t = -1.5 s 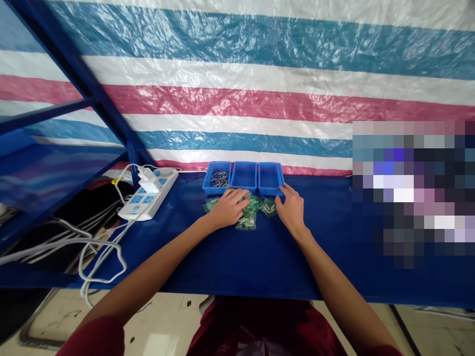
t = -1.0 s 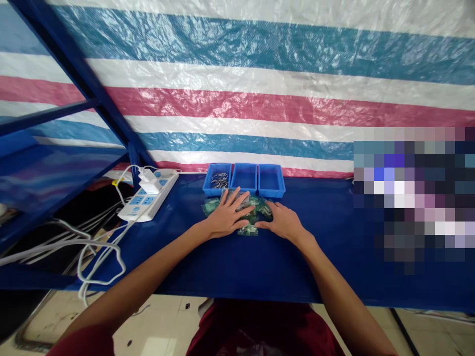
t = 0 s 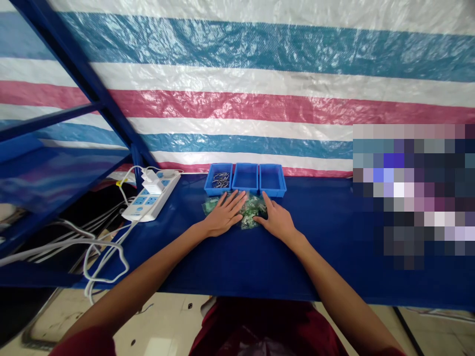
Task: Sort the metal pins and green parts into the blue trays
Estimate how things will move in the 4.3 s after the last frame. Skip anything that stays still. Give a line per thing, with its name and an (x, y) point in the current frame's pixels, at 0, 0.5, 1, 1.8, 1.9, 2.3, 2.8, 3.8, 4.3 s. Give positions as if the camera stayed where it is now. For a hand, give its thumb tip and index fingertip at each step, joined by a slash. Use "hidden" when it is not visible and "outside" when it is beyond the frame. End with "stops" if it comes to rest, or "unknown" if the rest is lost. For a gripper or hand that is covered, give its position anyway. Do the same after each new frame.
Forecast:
left hand: (243, 217)/(247, 196) (242, 214)/(247, 197) (238, 211)/(245, 197) (234, 234)/(239, 202) (234, 233)/(237, 202) (237, 226)/(239, 202) (238, 221)/(239, 200) (237, 221)/(239, 201) (231, 225)/(241, 204)
right hand: (255, 217)/(262, 193) (256, 215)/(258, 197) (258, 212)/(261, 196) (249, 230)/(265, 198) (247, 231)/(264, 198) (245, 228)/(260, 198) (246, 224)/(262, 197) (246, 219)/(261, 198) (247, 220)/(261, 199)

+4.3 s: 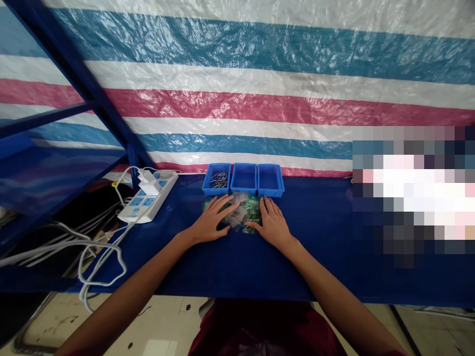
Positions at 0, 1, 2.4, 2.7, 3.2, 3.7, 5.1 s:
blue plastic tray: (217, 179) (218, 178) (251, 186) (248, 189) (248, 192) stops
bunch of metal pins: (218, 180) (220, 179) (252, 188) (248, 190) (249, 198) (250, 202) (257, 221)
left hand: (230, 225)/(239, 204) (212, 190)/(217, 191) (254, 227)/(264, 219) (254, 226)/(268, 216) (253, 222)/(264, 209) stops
right hand: (246, 220)/(259, 199) (252, 219)/(256, 196) (270, 183)/(265, 181) (267, 187)/(263, 178) (265, 195)/(260, 182) (264, 199)/(259, 183) (263, 205)/(257, 187)

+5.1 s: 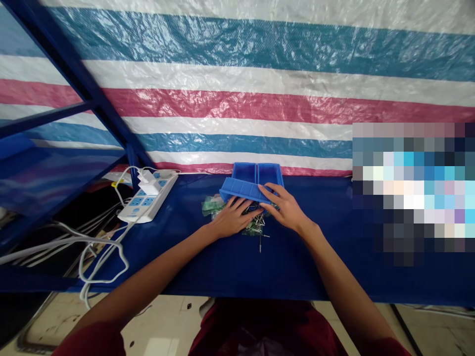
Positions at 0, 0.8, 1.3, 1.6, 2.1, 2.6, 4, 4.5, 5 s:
blue plastic tray: (245, 193) (245, 192) (248, 189) (253, 184) (258, 178) (257, 176) (220, 178) stops
left hand: (250, 220)/(261, 211) (250, 221)/(261, 210) (249, 220)/(263, 214) (249, 220)/(263, 213) (246, 221)/(258, 211) (245, 205)/(249, 197) (215, 190)/(218, 191) (215, 188)/(220, 187) (215, 189)/(222, 189)
right hand: (263, 204)/(257, 186) (264, 205)/(258, 186) (268, 203)/(262, 184) (270, 198)/(268, 179) (276, 192)/(277, 174) (278, 185)/(280, 171) (262, 195)/(256, 194) (269, 196)/(272, 186) (270, 196)/(273, 186)

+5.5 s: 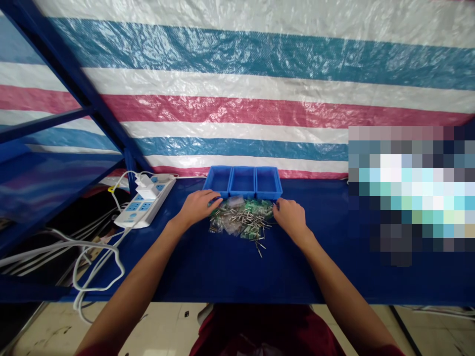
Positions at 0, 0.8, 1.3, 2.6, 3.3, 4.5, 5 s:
left hand: (221, 199)/(220, 197) (227, 205)/(225, 207) (227, 240)/(231, 206) (240, 240)/(237, 203) (241, 238)/(238, 204) (240, 229)/(239, 205) (242, 225)/(240, 204)
right hand: (278, 205)/(279, 208) (276, 208)/(277, 209) (258, 251)/(258, 209) unknown

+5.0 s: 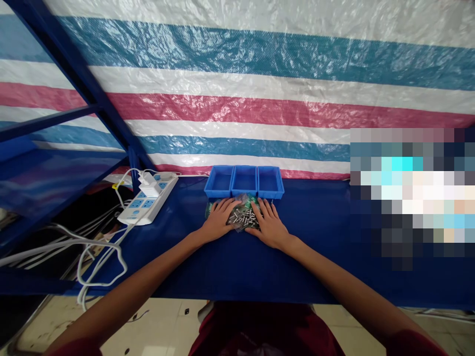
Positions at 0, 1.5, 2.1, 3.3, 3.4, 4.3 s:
left hand: (243, 225)/(241, 203) (242, 230)/(241, 202) (241, 226)/(241, 202) (239, 227)/(240, 203) (239, 228)/(240, 204) (244, 196)/(245, 184)

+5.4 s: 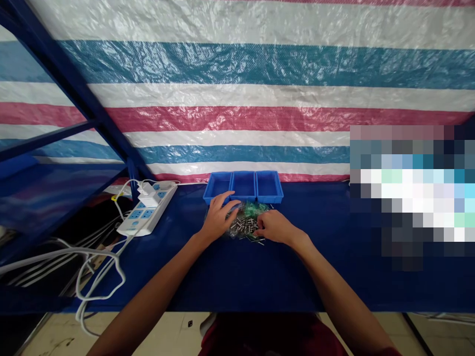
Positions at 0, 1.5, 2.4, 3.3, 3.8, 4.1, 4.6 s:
single metal pin: (257, 229) (249, 203) (244, 207) (242, 207) (243, 206) (238, 205) hidden
left hand: (237, 209)/(241, 203) (238, 209)/(240, 204) (238, 209)/(239, 209) (235, 208)/(236, 212) (240, 208)/(239, 208) (234, 206)/(236, 205) (242, 213)/(244, 207)
right hand: (255, 233)/(262, 233) (248, 203)/(251, 208) (250, 208)/(248, 212) (249, 211)/(246, 207) (250, 210)/(245, 212) (250, 208)/(245, 210) (256, 204)/(251, 209)

